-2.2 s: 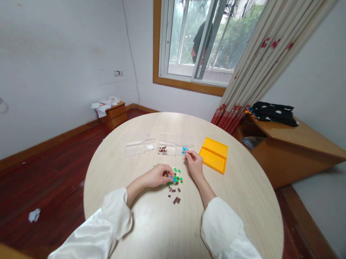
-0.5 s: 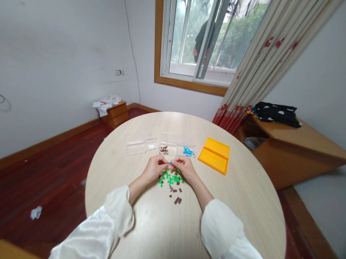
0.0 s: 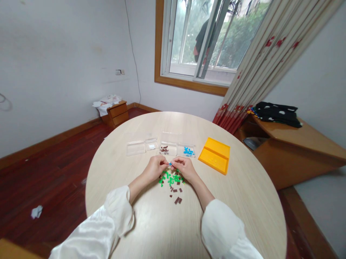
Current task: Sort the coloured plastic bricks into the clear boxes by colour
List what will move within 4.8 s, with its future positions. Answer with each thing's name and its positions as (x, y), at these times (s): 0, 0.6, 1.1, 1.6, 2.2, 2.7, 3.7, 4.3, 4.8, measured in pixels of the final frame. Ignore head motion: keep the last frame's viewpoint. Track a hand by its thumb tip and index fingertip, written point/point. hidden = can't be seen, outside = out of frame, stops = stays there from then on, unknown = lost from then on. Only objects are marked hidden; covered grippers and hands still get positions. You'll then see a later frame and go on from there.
left hand: (167, 165)/(168, 168) (171, 164)/(169, 163) (170, 163)/(171, 163) (169, 162)/(170, 161) (168, 159)/(169, 162) stops

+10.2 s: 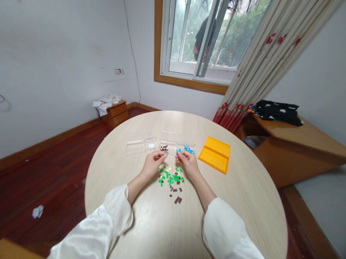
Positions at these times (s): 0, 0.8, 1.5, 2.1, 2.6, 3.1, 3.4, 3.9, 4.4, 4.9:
small blue brick: (179, 151) (187, 149) hidden hidden hidden hidden hidden hidden hidden hidden
tiny white brick: (167, 153) (163, 153) (151, 149) (152, 158) (152, 167) (152, 159) (150, 148) (149, 144) hidden hidden
left hand: (167, 156)/(167, 158) (164, 154)/(164, 157) (152, 149)/(147, 156) (153, 157)/(151, 160) (152, 168)/(151, 168) (153, 159)/(152, 160) (151, 148)/(150, 150) (148, 145)/(150, 146) (153, 148)/(153, 147) (151, 153)/(152, 156)
right hand: (178, 153)/(177, 157) (191, 147)/(189, 148) (177, 161)/(178, 160) (177, 161)/(178, 160) (177, 161)/(177, 161) stops

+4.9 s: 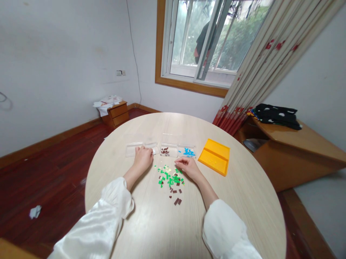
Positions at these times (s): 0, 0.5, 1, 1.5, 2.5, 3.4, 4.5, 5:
tiny white brick: hidden hidden hidden (164, 165) (163, 161) (163, 158) (155, 153) hidden
left hand: (151, 154)/(152, 157) (155, 158)/(157, 162) (162, 162)/(163, 163) (164, 164)/(165, 165) (163, 160)/(161, 163) (163, 158)/(162, 160) (154, 153)/(154, 154) (153, 150)/(151, 157)
right hand: (175, 163)/(175, 164) (171, 168)/(170, 168) (172, 169)/(169, 169) (171, 169)/(169, 169) (171, 167)/(170, 169) (171, 165)/(170, 166) (172, 165)/(170, 166) (176, 166)/(171, 167)

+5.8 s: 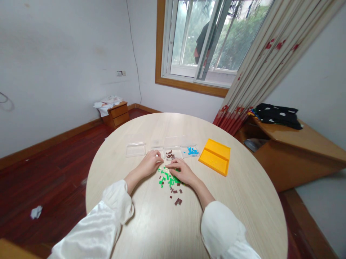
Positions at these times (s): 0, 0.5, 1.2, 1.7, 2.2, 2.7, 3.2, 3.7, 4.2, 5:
tiny white brick: hidden hidden hidden hidden (167, 169) (170, 165) (172, 162) (169, 163) (167, 160) (157, 152)
left hand: (161, 162)/(164, 164) (161, 162)/(162, 165) (163, 165)/(166, 166) (165, 167)/(167, 169) (165, 169)/(168, 170) (165, 163)/(166, 165) (165, 163)/(165, 163) (169, 165)/(170, 165) (165, 162)/(168, 163) (156, 153)/(157, 149)
right hand: (170, 170)/(165, 168) (168, 169)/(166, 167) (170, 166)/(167, 168) (174, 167)/(168, 168) (170, 169)/(167, 169) (171, 165)/(169, 166) (172, 163)/(171, 162) (168, 164)/(170, 164) (169, 163)/(170, 163) (175, 169)/(169, 166)

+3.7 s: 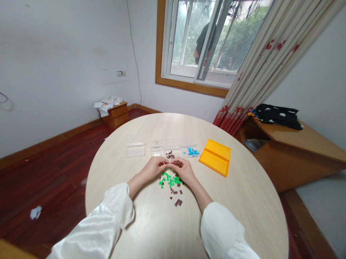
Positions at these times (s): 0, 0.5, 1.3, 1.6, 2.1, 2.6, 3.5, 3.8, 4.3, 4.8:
tiny white brick: (169, 164) (167, 161) (157, 152) hidden hidden hidden hidden hidden hidden hidden
tiny white brick: hidden hidden hidden (170, 168) (172, 165) (172, 163) (171, 165) (169, 163) (158, 154) hidden
left hand: (169, 165)/(171, 166) (166, 162)/(168, 163) (156, 154)/(157, 149) (160, 157)/(161, 157) (165, 166)/(167, 167) (164, 167)/(166, 170) (170, 167)/(171, 169) (167, 164)/(168, 165) (157, 154)/(158, 155) (160, 155)/(161, 155)
right hand: (168, 165)/(170, 164) (170, 164)/(170, 163) (175, 169)/(169, 167) (173, 171)/(168, 169) (171, 166)/(170, 164) (172, 165)/(171, 160) (171, 167)/(172, 156) (172, 165)/(173, 156) (183, 168)/(179, 168) (180, 174)/(177, 172)

